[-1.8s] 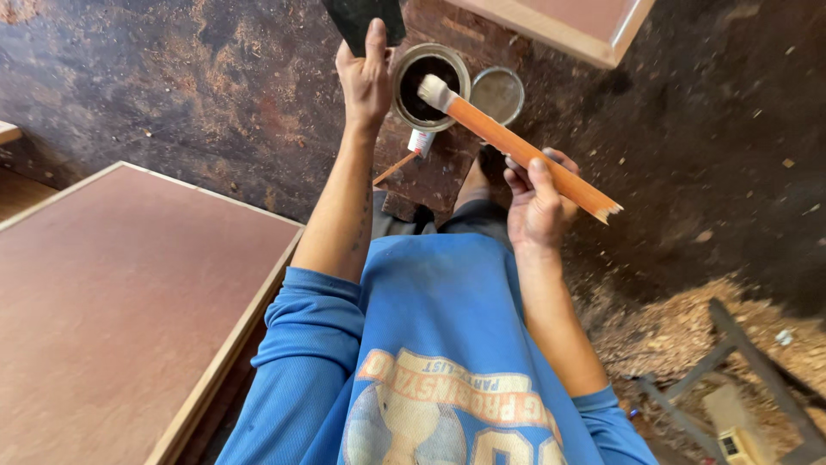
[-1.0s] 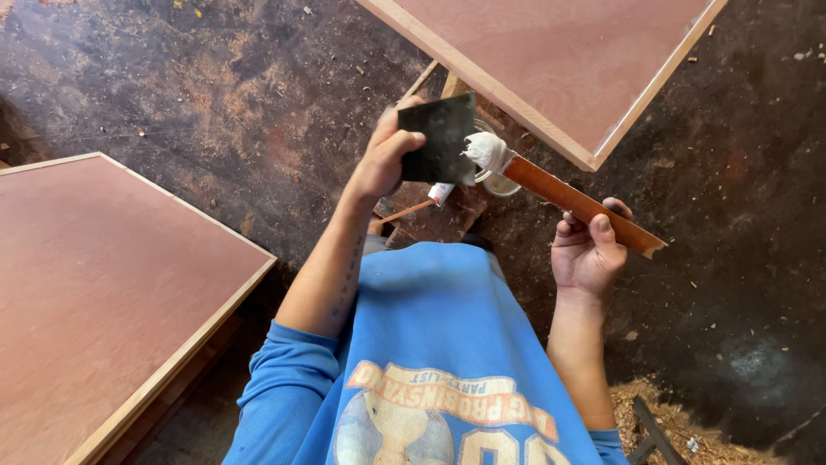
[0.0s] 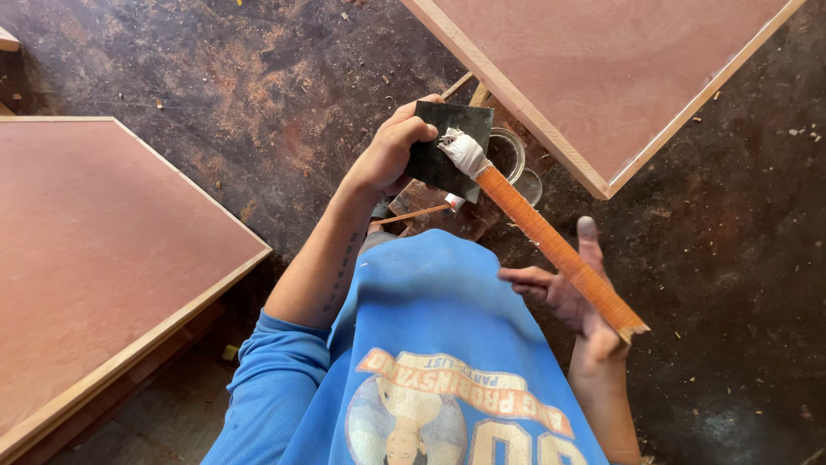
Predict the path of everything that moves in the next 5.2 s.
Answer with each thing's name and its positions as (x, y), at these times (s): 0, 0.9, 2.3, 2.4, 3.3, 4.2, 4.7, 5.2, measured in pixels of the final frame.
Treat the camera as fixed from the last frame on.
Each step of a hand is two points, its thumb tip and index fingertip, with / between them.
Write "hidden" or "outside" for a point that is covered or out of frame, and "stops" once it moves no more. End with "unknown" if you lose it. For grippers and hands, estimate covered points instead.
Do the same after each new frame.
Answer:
dark metal scraper plate: (450, 150) (459, 167) (412, 156) (410, 153) (407, 112) (481, 107) (483, 104) (480, 101)
wide flat orange wooden stick: (543, 235) (531, 252) (554, 172) (554, 168) (625, 216) (524, 201) (512, 205) (510, 209)
left hand: (431, 130)/(451, 119) (441, 153)/(453, 146) (386, 140)/(406, 124) (384, 140)/(404, 118) (382, 115)/(388, 109) (461, 112)/(478, 115) (461, 105)/(478, 103) (462, 100)/(480, 101)
right hand: (612, 366)/(576, 213) (533, 257)/(514, 220) (521, 170)/(484, 146) (518, 174)/(477, 151) (579, 190)/(582, 177) (515, 170)/(514, 176) (510, 177)/(508, 176) (519, 187)/(523, 178)

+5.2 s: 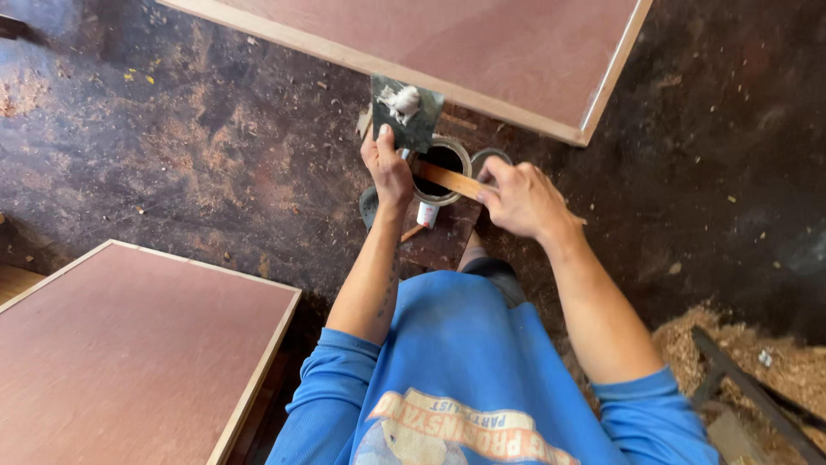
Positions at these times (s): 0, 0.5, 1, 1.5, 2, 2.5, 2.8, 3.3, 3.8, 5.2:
dark metal scraper plate: (405, 114) (378, 115) (397, 173) (400, 199) (380, 221) (334, 217) (307, 228) (282, 265) (296, 303) (319, 185)
wide flat orange wooden stick: (490, 194) (519, 217) (534, 230) (528, 224) (555, 225) (503, 261) (520, 205) (486, 194) stops
small white hardener tube: (427, 214) (427, 214) (427, 214) (427, 214) (427, 214) (427, 214) (427, 214) (427, 214) (433, 200) (325, 258)
thin brown wooden stick: (410, 232) (410, 232) (410, 232) (410, 232) (410, 232) (410, 232) (410, 232) (410, 232) (396, 234) (353, 290)
left hand: (385, 123)/(405, 113) (353, 124)/(371, 125) (370, 160)/(395, 149) (369, 185)/(399, 172) (355, 205)/(380, 193) (310, 206)/(332, 198) (272, 227)/(298, 210) (254, 288)/(272, 257) (268, 326)/(289, 297) (304, 205)/(326, 210)
right hand: (481, 191)/(483, 177) (530, 216)/(524, 200) (556, 239)/(547, 220) (538, 235)/(519, 216) (547, 226)/(527, 219) (525, 261)/(504, 231) (503, 197)/(504, 185) (419, 229)/(450, 226) (428, 208)/(449, 204) (341, 314)/(349, 298)

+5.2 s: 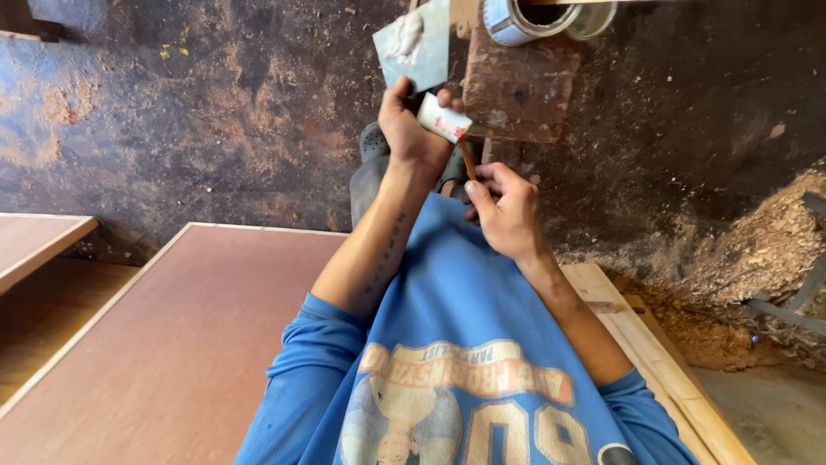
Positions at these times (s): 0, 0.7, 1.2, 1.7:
small white hardener tube: (443, 119) hidden hidden (509, 112)
thin brown wooden stick: (469, 163) (574, 182) (585, 168) (574, 146)
right hand: (469, 180)/(471, 164) (609, 186)/(603, 173) (606, 173)/(609, 160) (592, 156)/(587, 143)

